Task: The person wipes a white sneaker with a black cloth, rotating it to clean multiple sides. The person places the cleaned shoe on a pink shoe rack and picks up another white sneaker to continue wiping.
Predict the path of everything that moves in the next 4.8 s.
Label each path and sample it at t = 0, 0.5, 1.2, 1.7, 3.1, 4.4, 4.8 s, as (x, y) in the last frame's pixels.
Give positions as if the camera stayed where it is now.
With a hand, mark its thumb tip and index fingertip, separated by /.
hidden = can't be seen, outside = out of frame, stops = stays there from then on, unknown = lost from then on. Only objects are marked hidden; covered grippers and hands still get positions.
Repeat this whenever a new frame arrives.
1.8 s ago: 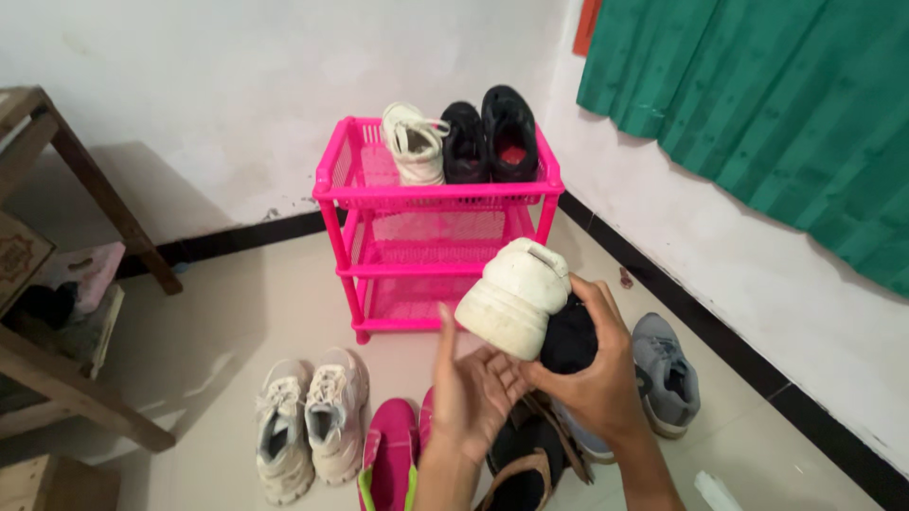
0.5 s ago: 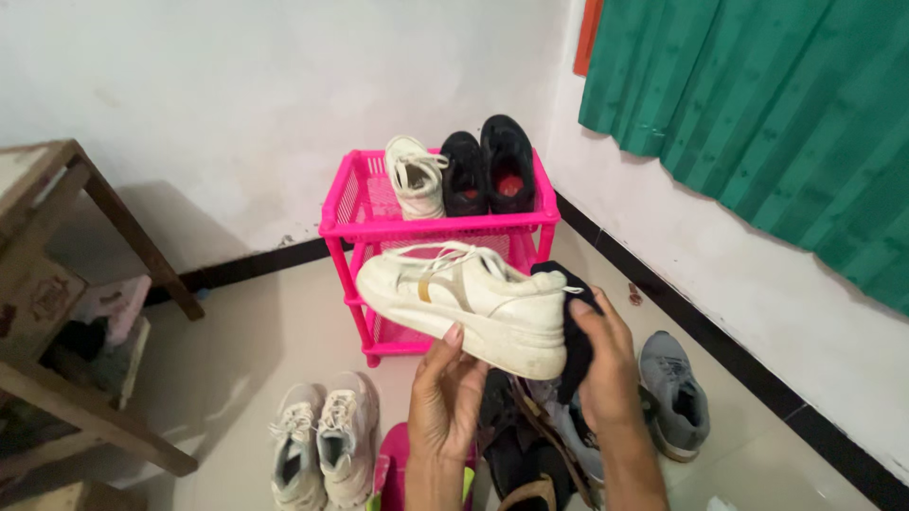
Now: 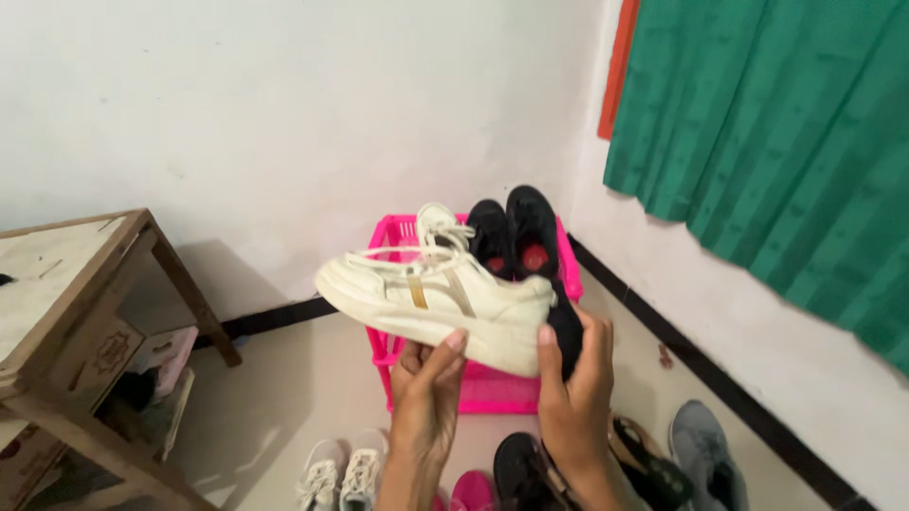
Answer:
white sneaker with gold and beige stripes: (438, 305) (411, 202) (448, 194) (424, 233) (458, 368) (467, 404) (483, 425)
black cloth: (565, 329) (549, 182) (603, 197) (580, 241) (585, 336) (518, 429) (531, 422)
left hand: (455, 331)/(444, 304) (456, 225)/(447, 199) (471, 221)/(468, 195) (506, 263)/(479, 230) (477, 391)/(466, 358) (453, 431)/(485, 397) (439, 442)/(477, 406)
right hand: (544, 327)/(563, 306) (530, 200)/(551, 151) (613, 199)/(598, 175) (567, 285)/(579, 229) (597, 351)/(566, 324) (546, 454)/(501, 435) (552, 444)/(522, 419)

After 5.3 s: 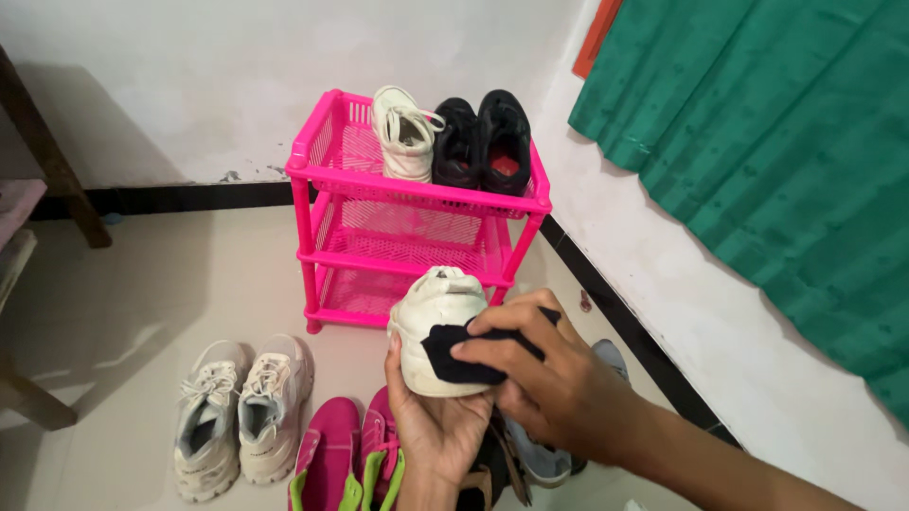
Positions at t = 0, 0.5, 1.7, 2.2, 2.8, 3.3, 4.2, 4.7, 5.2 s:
white sneaker with gold and beige stripes: (438, 319) (461, 345) (418, 325) (396, 329) (414, 336) (410, 337) (413, 346) (413, 350) (408, 342)
black cloth: (476, 352) (531, 351) (554, 333) (507, 332) (506, 337) (526, 326) (528, 327) (488, 343) (541, 320)
left hand: (389, 342)/(439, 314) (406, 348)/(458, 322) (406, 348)/(425, 318) (442, 356)/(404, 328) (498, 368)/(479, 342) (487, 362)/(473, 343) (497, 371)/(486, 354) (502, 381)/(486, 362) (468, 357)/(437, 327)
right hand: (511, 383)/(473, 353) (530, 367)/(519, 338) (559, 357)/(541, 317) (528, 361)/(504, 335) (524, 370)/(497, 336) (545, 355)/(522, 314) (544, 353)/(518, 316) (519, 377)/(485, 346) (553, 349)/(534, 313)

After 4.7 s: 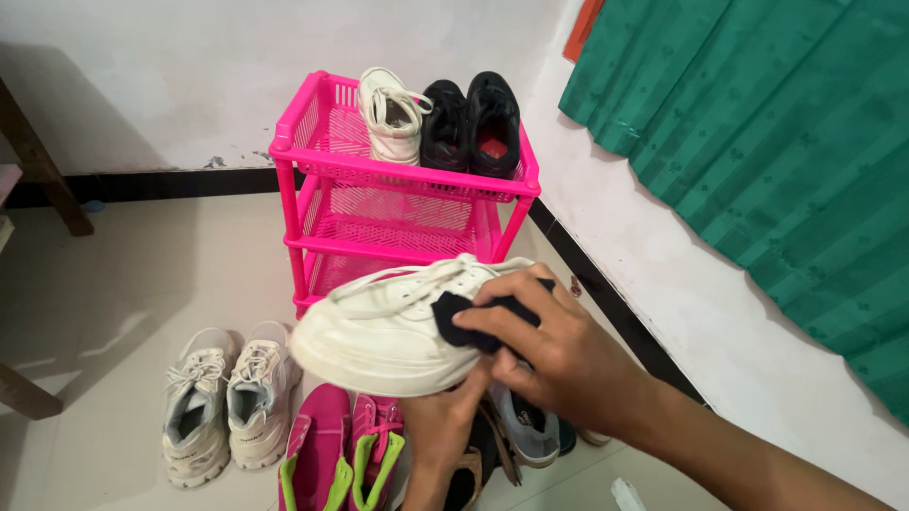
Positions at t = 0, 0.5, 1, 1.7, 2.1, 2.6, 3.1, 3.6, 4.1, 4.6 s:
white sneaker with gold and beige stripes: (398, 329) (392, 321) (397, 315) (388, 314) (409, 308) (392, 311) (411, 310) (435, 318) (413, 312) (445, 329)
black cloth: (472, 319) (524, 298) (496, 309) (489, 322) (560, 289) (525, 304) (536, 297) (545, 319) (509, 317) (525, 329)
left hand: (486, 359)/(471, 340) (453, 335)/(422, 306) (453, 336)/(430, 306) (439, 334)/(414, 306) (418, 331)/(415, 306) (417, 331)/(415, 305) (404, 335)/(421, 305) (396, 334)/(432, 304) (390, 333)/(420, 306) (390, 334)/(436, 305)
right hand: (502, 353)/(468, 322) (536, 326)/(518, 290) (525, 338)/(500, 308) (516, 358)/(483, 325) (561, 308)/(541, 273) (535, 335)/(513, 302) (551, 323)/(533, 290) (539, 321)/(523, 298) (530, 343)/(510, 313) (511, 339)/(497, 317)

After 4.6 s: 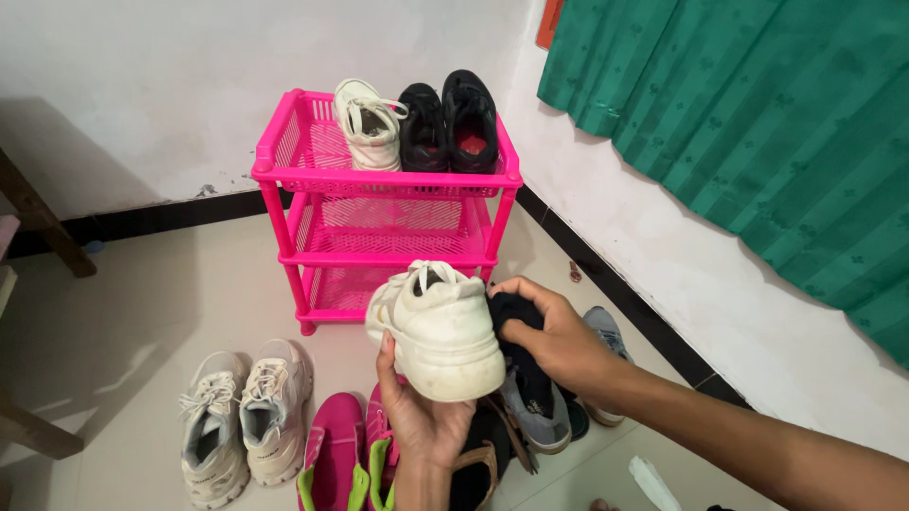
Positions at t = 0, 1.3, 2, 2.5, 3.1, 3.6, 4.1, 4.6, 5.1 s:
white sneaker with gold and beige stripes: (438, 329) (410, 310) (405, 310) (415, 315) (408, 309) stops
black cloth: (514, 321) (537, 293) (518, 291) (500, 294) (460, 333) (449, 326) (466, 321) (462, 329) (458, 328)
left hand: (382, 340)/(427, 306) (387, 331)/(412, 298) (434, 348)/(408, 310) (477, 357)/(436, 318) (468, 357)/(405, 318) (487, 351)/(427, 329) (481, 349)/(416, 325) (475, 353)/(405, 322) (385, 345)/(386, 315)
right hand: (501, 332)/(486, 311) (530, 308)/(517, 281) (520, 312)/(506, 281) (506, 317)/(480, 281) (474, 362)/(447, 328) (473, 353)/(432, 316) (479, 347)/(442, 309) (482, 355)/(446, 321) (494, 355)/(454, 330)

